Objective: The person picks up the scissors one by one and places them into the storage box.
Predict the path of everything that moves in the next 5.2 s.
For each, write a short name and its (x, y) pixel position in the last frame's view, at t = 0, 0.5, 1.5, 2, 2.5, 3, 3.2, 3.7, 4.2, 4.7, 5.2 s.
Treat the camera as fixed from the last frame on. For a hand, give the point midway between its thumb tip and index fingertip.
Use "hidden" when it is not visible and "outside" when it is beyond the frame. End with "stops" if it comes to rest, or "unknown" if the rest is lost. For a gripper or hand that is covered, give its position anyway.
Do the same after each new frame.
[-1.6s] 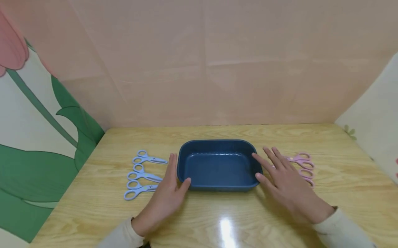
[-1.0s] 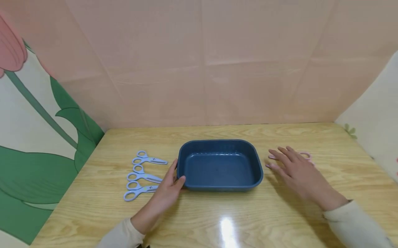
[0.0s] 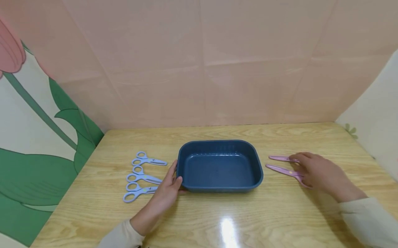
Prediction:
right hand: (301, 166) (305, 163) (313, 162) (314, 166) (314, 162) (313, 160) (312, 159) (311, 158) (310, 159) (308, 157) (306, 158)

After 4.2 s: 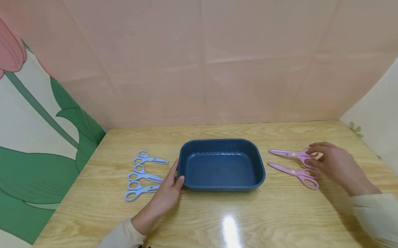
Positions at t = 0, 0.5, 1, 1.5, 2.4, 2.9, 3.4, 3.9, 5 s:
pink scissors: (294, 154) (293, 155) (292, 154) (293, 152) (292, 148) (290, 147) (288, 145) (285, 146) (277, 151)
right hand: (313, 158) (311, 156) (310, 158) (312, 156) (311, 154) (310, 151) (309, 152) (306, 152) (300, 157)

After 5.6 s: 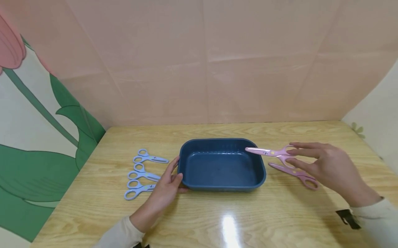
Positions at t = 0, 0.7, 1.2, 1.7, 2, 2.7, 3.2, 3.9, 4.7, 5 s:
pink scissors: (275, 153) (270, 157) (267, 160) (265, 162) (264, 162) (261, 166) (258, 167) (253, 168) (248, 169) (243, 167)
right hand: (297, 160) (289, 162) (288, 164) (286, 167) (285, 167) (281, 170) (278, 171) (273, 171) (267, 172) (262, 170)

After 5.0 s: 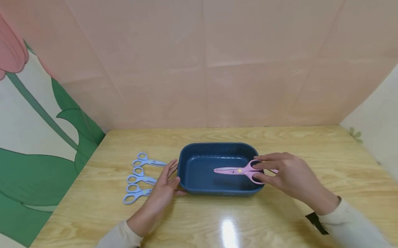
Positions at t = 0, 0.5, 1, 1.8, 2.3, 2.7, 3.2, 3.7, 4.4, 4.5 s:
pink scissors: (242, 171) (237, 178) (235, 178) (238, 178) (231, 179) stops
pink scissors: (275, 171) (275, 171) (275, 171) (275, 171) (275, 171) (275, 171) (275, 171) (292, 179) stops
right hand: (261, 174) (255, 180) (251, 180) (255, 179) (259, 172) (268, 166) (280, 168) (309, 185) (316, 183) (318, 183)

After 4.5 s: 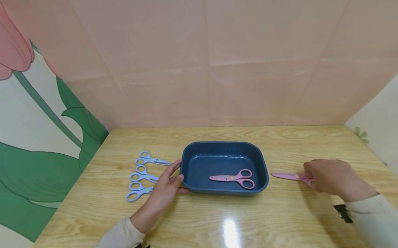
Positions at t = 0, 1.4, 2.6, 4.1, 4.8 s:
pink scissors: (298, 178) (298, 177) (289, 168) (284, 167) (283, 167)
right hand: (322, 183) (314, 177) (308, 170) (298, 168) (298, 168)

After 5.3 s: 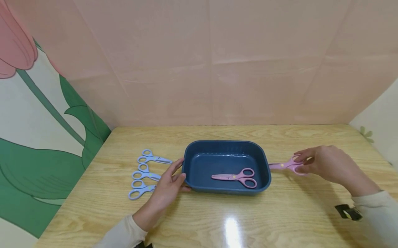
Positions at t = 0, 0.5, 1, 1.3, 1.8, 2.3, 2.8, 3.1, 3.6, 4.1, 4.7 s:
pink scissors: (285, 165) (286, 163) (287, 161) (288, 157) (289, 152) (290, 149) (289, 150) (286, 153) (282, 154) (279, 155) (273, 157)
right hand: (301, 167) (302, 166) (303, 162) (305, 158) (306, 153) (310, 150) (307, 152) (305, 154) (302, 156) (299, 156) (292, 159)

